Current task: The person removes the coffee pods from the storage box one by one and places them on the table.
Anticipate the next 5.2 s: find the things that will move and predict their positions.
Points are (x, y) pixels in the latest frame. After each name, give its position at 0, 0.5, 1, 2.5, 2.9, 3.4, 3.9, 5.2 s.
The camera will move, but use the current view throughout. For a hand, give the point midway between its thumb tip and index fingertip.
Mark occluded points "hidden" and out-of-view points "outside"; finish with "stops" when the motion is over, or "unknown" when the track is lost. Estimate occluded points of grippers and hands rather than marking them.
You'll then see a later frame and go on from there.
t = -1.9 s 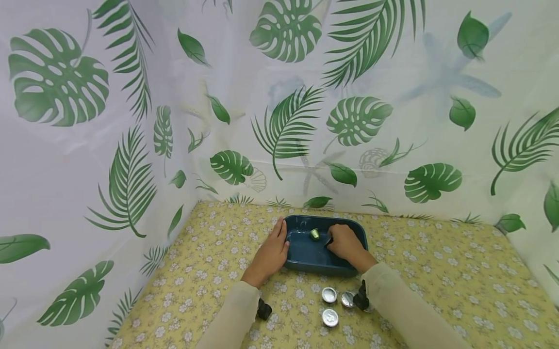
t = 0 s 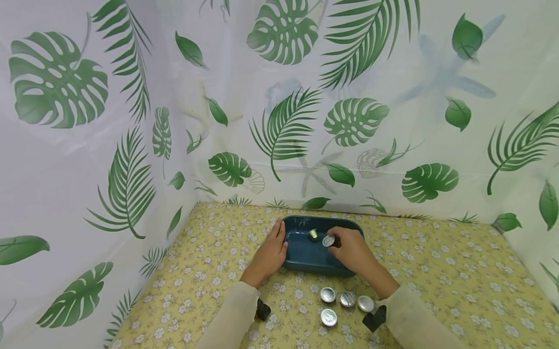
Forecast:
dark coffee pod with silver lid: (329, 240) (332, 244) (334, 249) (341, 270) (345, 279) (350, 290) (355, 299) (353, 321)
right hand: (332, 236) (335, 239) (336, 242) (344, 263) (347, 270) (351, 282) (355, 289) (352, 311)

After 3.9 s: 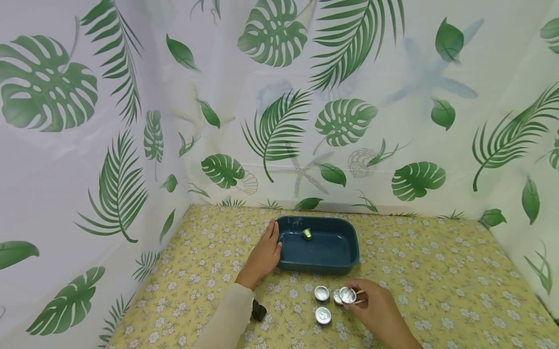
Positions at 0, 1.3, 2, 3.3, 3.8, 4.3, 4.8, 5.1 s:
dark coffee pod with silver lid: (348, 296) (347, 318) (344, 321) stops
right hand: (348, 286) (346, 308) (343, 311) (343, 310) (345, 311) (350, 312) stops

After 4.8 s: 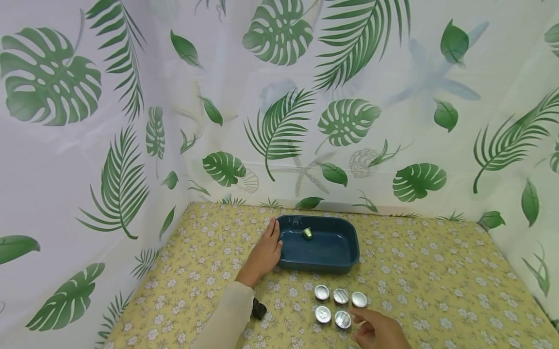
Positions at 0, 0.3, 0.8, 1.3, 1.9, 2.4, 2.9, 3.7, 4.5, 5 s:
right hand: (351, 311) (352, 308) (349, 293) (345, 275) (336, 259) (327, 246) (319, 235) (317, 229) (314, 228) (311, 227)

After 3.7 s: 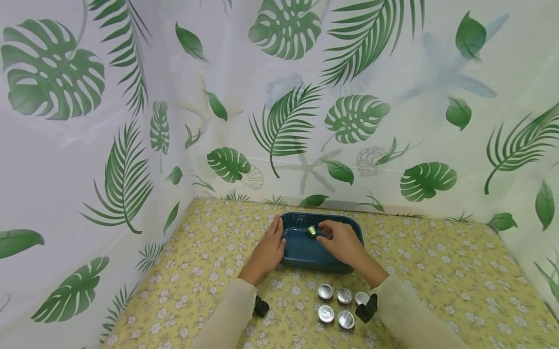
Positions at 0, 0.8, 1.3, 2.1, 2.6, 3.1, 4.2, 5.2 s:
shiny green coffee pod with silver lid: (312, 231) (311, 231) (313, 230) (312, 230) (313, 236) (314, 240) (317, 242) (320, 241)

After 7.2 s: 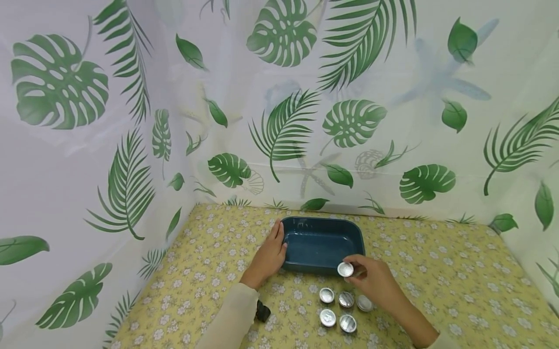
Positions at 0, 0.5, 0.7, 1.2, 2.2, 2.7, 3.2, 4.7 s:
shiny green coffee pod with silver lid: (346, 269) (350, 280) (352, 285) (357, 291) (370, 307) (372, 313) (370, 322) (370, 325)
right hand: (347, 262) (351, 272) (353, 276) (356, 281) (369, 297) (369, 302) (367, 308) (376, 291)

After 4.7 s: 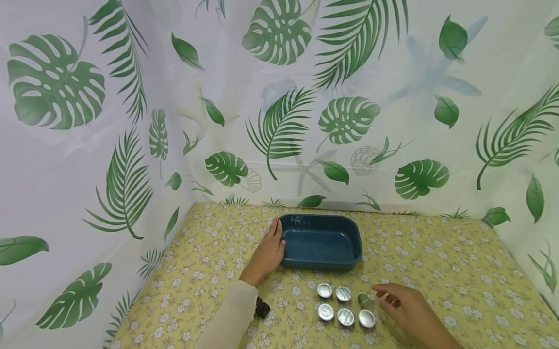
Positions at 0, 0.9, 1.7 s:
right hand: (373, 286) (361, 287) (360, 284)

